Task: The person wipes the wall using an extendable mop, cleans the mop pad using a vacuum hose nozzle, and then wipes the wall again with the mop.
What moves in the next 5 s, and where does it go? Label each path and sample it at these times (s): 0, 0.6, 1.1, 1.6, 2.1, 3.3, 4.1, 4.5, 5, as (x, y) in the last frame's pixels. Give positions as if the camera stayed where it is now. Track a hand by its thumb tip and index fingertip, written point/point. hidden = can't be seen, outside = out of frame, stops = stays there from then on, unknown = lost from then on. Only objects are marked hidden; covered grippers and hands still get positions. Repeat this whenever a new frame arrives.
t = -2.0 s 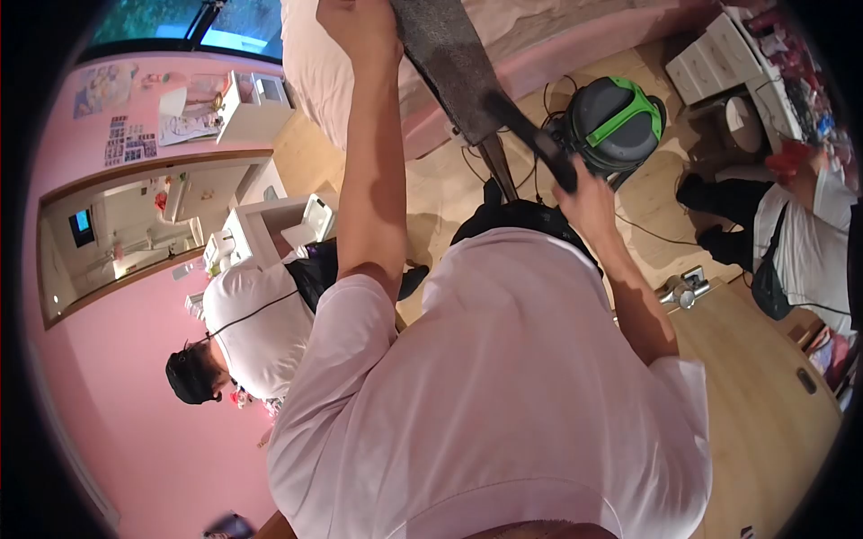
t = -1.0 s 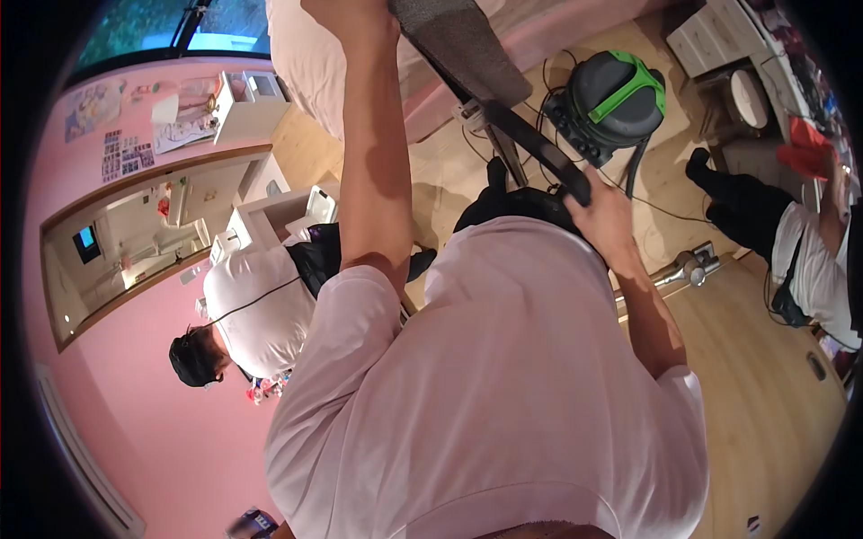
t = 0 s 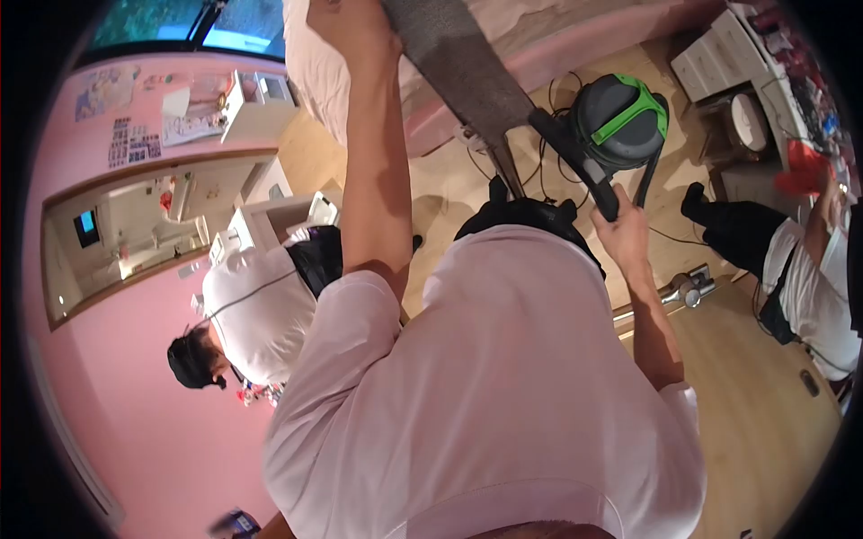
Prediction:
extendable flat mop with grey pad: (469, 92) (477, 124) (486, 134) (462, 103) (424, 104) (424, 97) (403, 129) (398, 129) (417, 116)
black vacuum hose nozzle: (577, 159) (532, 109) (547, 86) (583, 104) (613, 200) (622, 195) (467, 57) (506, 66) (467, 60)
left hand: outside outside outside outside outside outside (283, 24)/(280, 14) (278, 36)/(275, 26) outside
right hand: (595, 209)/(609, 185) (557, 170)/(572, 140) (561, 141)/(585, 108) (593, 185)/(616, 163) (615, 238)/(624, 232) (629, 241)/(639, 223) (523, 127)/(543, 99) (544, 133)/(558, 98) (522, 125)/(541, 95)

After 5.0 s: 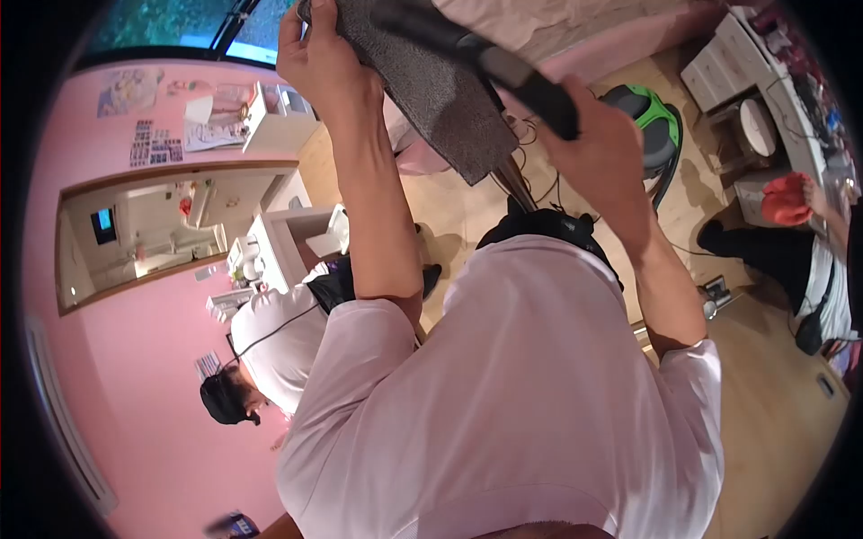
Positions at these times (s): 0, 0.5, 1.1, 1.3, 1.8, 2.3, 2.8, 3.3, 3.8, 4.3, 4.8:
extendable flat mop with grey pad: (442, 110) (433, 95) (462, 161) (433, 188) (493, 230) (472, 47) (470, 28) (498, 24) (507, 28) (527, 39) (552, 41)
black vacuum hose nozzle: (488, 59) (612, 195) (600, 243) (638, 288) (665, 165) (667, 114) (679, 98) (673, 108) (657, 102) (620, 102) (621, 102)
left hand: outside (302, 5)/(289, 5) (305, 59)/(294, 53) (242, 103)/(241, 94) (312, 143)/(312, 119) (385, 11)/(388, 4) outside outside outside outside outside
right hand: (541, 120)/(557, 92) (631, 236)/(641, 220) (617, 285)/(628, 261) (643, 323)/(652, 314) (659, 200)/(672, 188) (663, 141)/(671, 143) (671, 120)/(683, 125) (666, 125)/(676, 132) (650, 126)/(660, 122) (629, 131)/(641, 119) (627, 127)/(640, 117)

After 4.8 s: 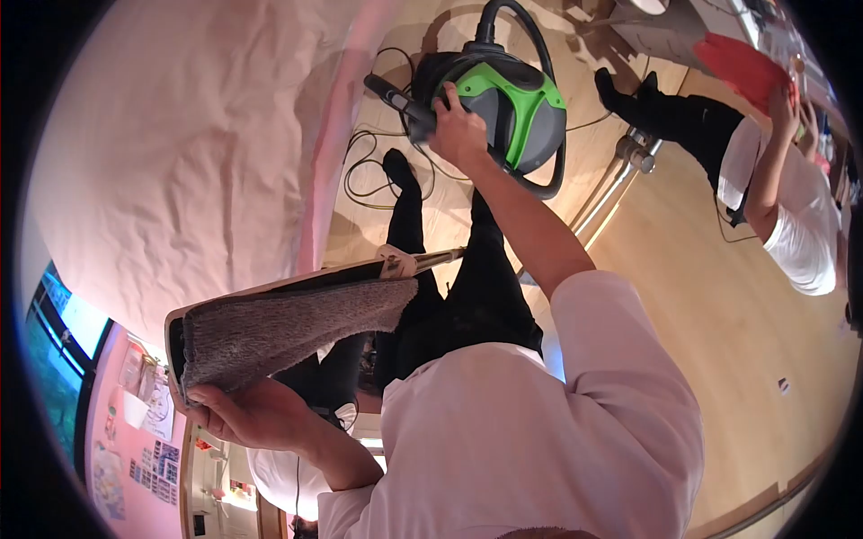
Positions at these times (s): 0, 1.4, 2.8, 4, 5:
extendable flat mop with grey pad: (307, 317) (451, 400) (477, 340) outside hidden
black vacuum hose nozzle: (405, 108) (526, 54) (542, 145) (593, 214) hidden
left hand: (190, 396)/(179, 370) outside (480, 528)/(397, 489) unknown
right hand: (435, 136)/(440, 104) (530, 89)/(540, 67) (532, 171)/(540, 168) (500, 324)/(489, 261) (208, 194)/(227, 191)

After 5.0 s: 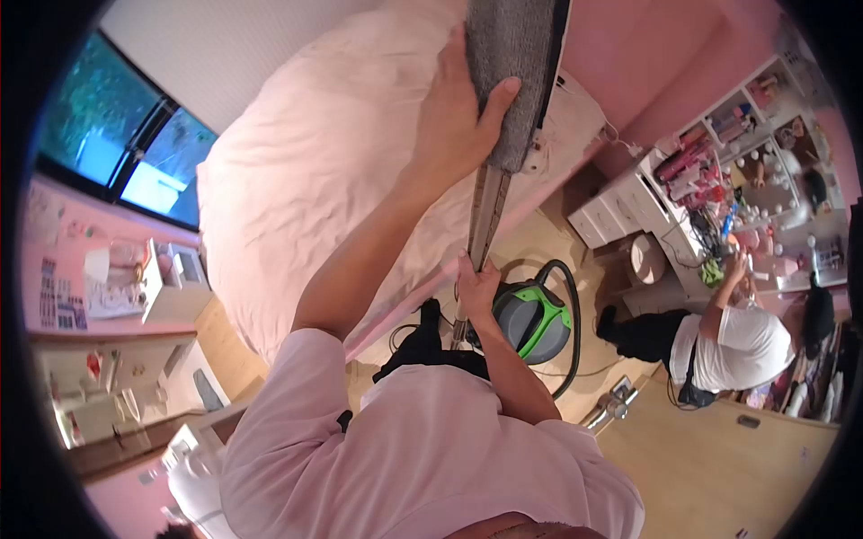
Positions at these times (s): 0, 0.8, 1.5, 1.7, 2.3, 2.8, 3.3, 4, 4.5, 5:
extendable flat mop with grey pad: (496, 175) (513, 28) outside outside hidden hidden hidden hidden outside hidden
left hand: (518, 81)/(457, 22) (528, 60)/(487, 7) unknown
right hand: (460, 252)/(461, 259) (450, 120)/(467, 108) (483, 191)/(482, 205) (572, 107)/(569, 123) (670, 5)/(663, 4) outside outside outside outside outside

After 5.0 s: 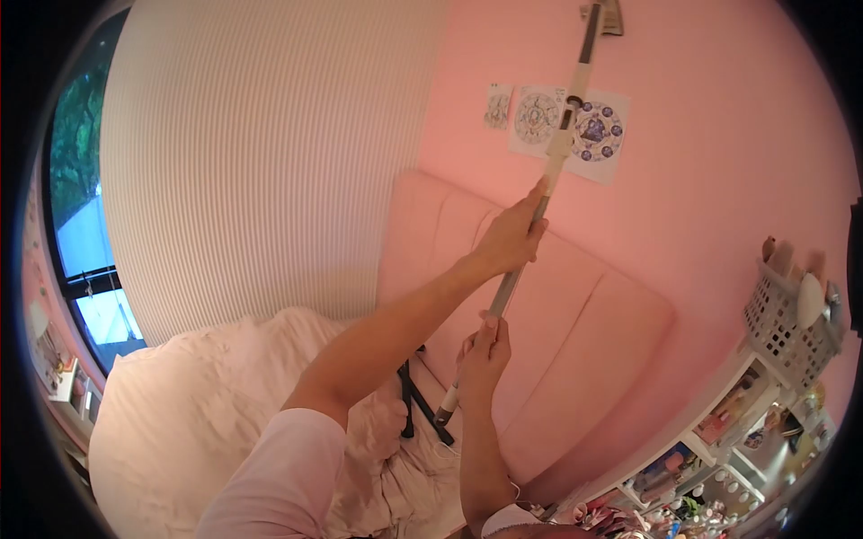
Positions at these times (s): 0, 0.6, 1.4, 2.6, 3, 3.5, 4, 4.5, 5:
extendable flat mop with grey pad: (549, 182) (514, 198) (519, 214) (498, 161) (482, 143) (505, 180) (538, 226) (579, 232) (557, 236)
left hand: (541, 224)/(539, 179) (489, 285)/(485, 257) (310, 512)/(310, 503) (382, 494)/(375, 483) (365, 504)/(353, 496) (359, 498)/(354, 483) (504, 332)/(492, 288) (573, 305)/(569, 260) (568, 296)/(560, 260)
right hand: (492, 318)/(476, 316) (494, 324)/(477, 330) (472, 388)/(456, 389) (496, 248)/(486, 260) (481, 205)/(475, 218) (476, 295)/(469, 306) (499, 382)/(484, 393) (533, 397)/(514, 405) (548, 397)/(536, 410)

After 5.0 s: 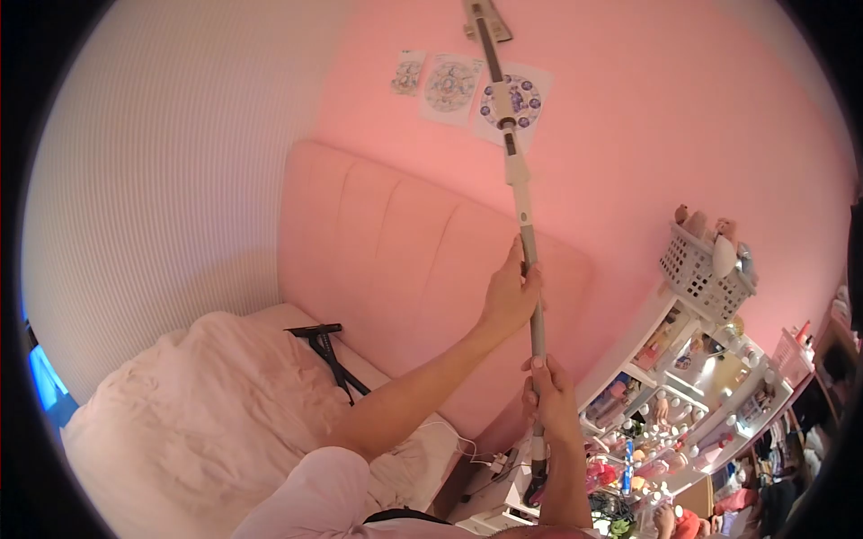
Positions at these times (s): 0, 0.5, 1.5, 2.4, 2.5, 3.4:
extendable flat mop with grey pad: (523, 216) (546, 159) (451, 147) (363, 81) (357, 86) (342, 115)
left hand: (538, 268)/(520, 235) (555, 195)/(543, 167) (459, 175)/(453, 175) (294, 532)/(280, 529) (284, 526)/(270, 523) (282, 520)/(266, 515)
right hand: (539, 357)/(527, 371) (548, 289)/(534, 298) (471, 254)/(462, 264) (365, 138)/(362, 150) (361, 139)/(357, 151) (353, 177)/(342, 191)

